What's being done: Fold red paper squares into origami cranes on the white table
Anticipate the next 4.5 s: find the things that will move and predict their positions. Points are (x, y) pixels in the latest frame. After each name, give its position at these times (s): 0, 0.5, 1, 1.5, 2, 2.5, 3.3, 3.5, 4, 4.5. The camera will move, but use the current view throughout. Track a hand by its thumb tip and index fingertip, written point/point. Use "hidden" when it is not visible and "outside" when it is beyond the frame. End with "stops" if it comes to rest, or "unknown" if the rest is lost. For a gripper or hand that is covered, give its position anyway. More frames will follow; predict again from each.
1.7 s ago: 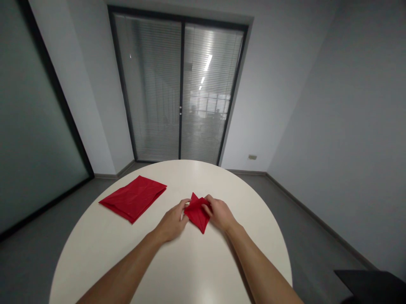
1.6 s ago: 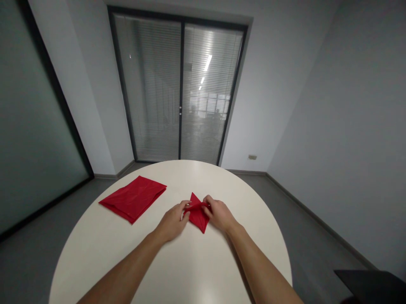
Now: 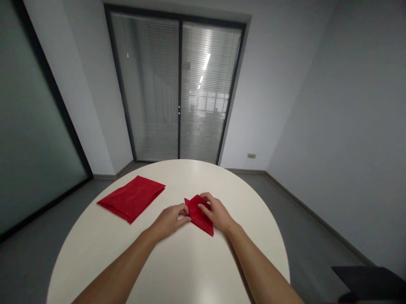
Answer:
left hand: (190, 218)/(189, 217) (192, 220)/(193, 219) (193, 212)/(194, 207) (191, 210)/(192, 213) (192, 211)/(193, 210) (189, 212)/(191, 207) (185, 214)/(190, 213) (187, 216)/(193, 216) (193, 222)/(198, 215) (194, 226)/(204, 218)
right hand: (201, 205)/(198, 197) (200, 197)/(196, 198) (199, 200)/(196, 198) (195, 204)/(196, 193) (197, 201)/(195, 196) (196, 216)/(198, 189) (203, 207)/(198, 199) (202, 210)/(198, 200) (201, 211)/(198, 202) (201, 211)/(194, 204)

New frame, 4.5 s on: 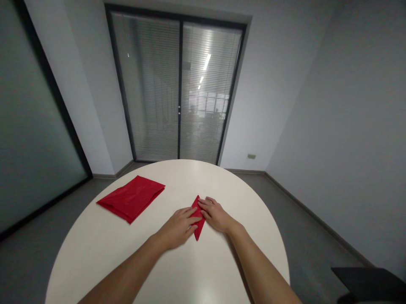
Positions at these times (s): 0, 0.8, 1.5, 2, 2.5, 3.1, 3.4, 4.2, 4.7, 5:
red folded origami paper: (198, 216) (196, 216) (194, 215) (189, 210) (192, 210) (193, 209) (192, 209) (191, 209) stops
left hand: (195, 227)/(205, 218) (194, 231)/(201, 224) (184, 226)/(197, 210) (180, 219)/(187, 207) (188, 225)/(192, 209) (191, 216)/(193, 206) (189, 219)/(192, 206) (182, 218)/(189, 208) (181, 212)/(184, 213) (180, 211)/(181, 213)
right hand: (202, 211)/(194, 205) (199, 208)/(195, 197) (198, 212)/(195, 203) (192, 217)/(192, 204) (193, 219)/(193, 202) (189, 220)/(195, 204) (194, 213)/(195, 201) (191, 217)/(193, 202) (193, 212)/(190, 215) (196, 211)/(194, 211)

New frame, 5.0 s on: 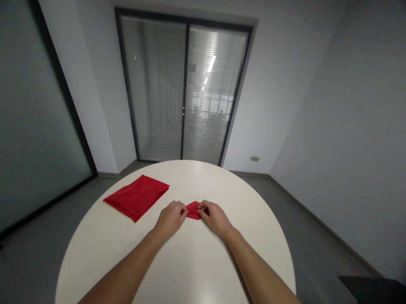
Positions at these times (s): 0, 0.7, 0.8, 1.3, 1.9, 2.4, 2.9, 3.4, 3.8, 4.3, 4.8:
left hand: (185, 211)/(186, 213) (188, 215)/(190, 218) (189, 215)/(190, 218) (192, 217)/(200, 218) (189, 218)/(198, 211) (191, 219)/(195, 210) (190, 217)/(195, 211) (188, 211)/(193, 213) (188, 212)/(194, 213) (190, 212)/(193, 210) (190, 213)/(193, 207)
right hand: (201, 212)/(198, 212) (204, 211)/(197, 212) (204, 211)/(197, 211) (198, 216)/(194, 210) (200, 229)/(195, 212) (208, 225)/(201, 210) (198, 219)/(194, 222) (203, 216)/(197, 215) (203, 217)/(192, 217) (197, 219)/(193, 210) (197, 217)/(199, 201)

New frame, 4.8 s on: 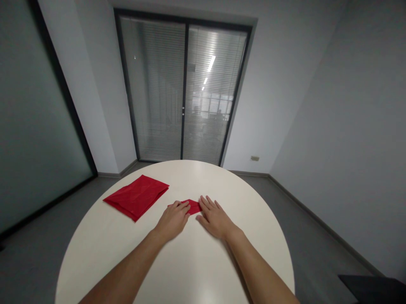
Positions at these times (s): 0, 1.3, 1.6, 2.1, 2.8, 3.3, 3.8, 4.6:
red folded origami paper: (193, 208) (194, 211) (194, 212) (195, 213) (194, 218) (194, 218) (197, 208) (195, 210)
left hand: (189, 213)/(193, 207) (191, 219)/(196, 211) (192, 222)/(197, 211) (188, 216)/(195, 214) (189, 216)/(194, 213) (187, 212)/(188, 206) (189, 209)/(195, 206) (191, 216)/(194, 218)
right hand: (197, 217)/(199, 200) (203, 214)/(194, 213) (206, 214)/(198, 214) (204, 215)/(198, 216) (202, 216)/(203, 215) (202, 218)/(202, 214) (202, 211)/(198, 208) (199, 219)/(195, 220)

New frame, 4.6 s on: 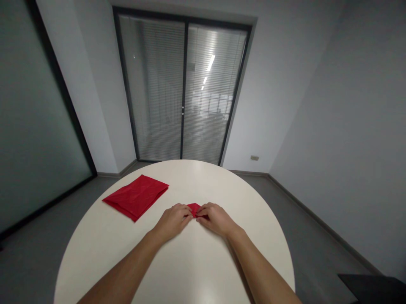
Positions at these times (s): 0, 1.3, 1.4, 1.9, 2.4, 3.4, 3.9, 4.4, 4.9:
left hand: (191, 216)/(194, 218) (194, 218)/(193, 215) (194, 218)/(194, 216) (192, 216)/(194, 214) (190, 218)/(200, 216) (192, 217)/(196, 217) (194, 221)/(199, 220) (190, 222)/(194, 225) (190, 220)/(190, 225)
right hand: (198, 218)/(195, 220) (208, 216)/(197, 218) (207, 214)/(194, 211) (206, 218)/(194, 217) (200, 222)/(194, 221) (201, 212)/(197, 213) (200, 211)/(194, 208) (199, 216)/(196, 205) (202, 213)/(197, 205)

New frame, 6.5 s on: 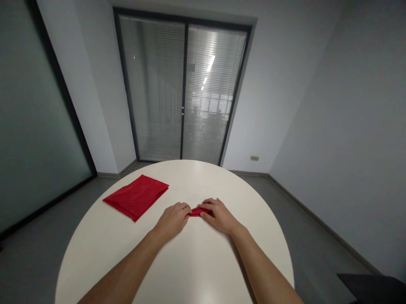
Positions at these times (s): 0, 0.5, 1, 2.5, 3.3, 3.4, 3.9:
right hand: (202, 214)/(197, 207) (202, 218)/(199, 212) (202, 215)/(199, 215) (204, 214)/(199, 215) (202, 217)/(202, 214) (204, 213)/(201, 210) (201, 210)/(200, 214)

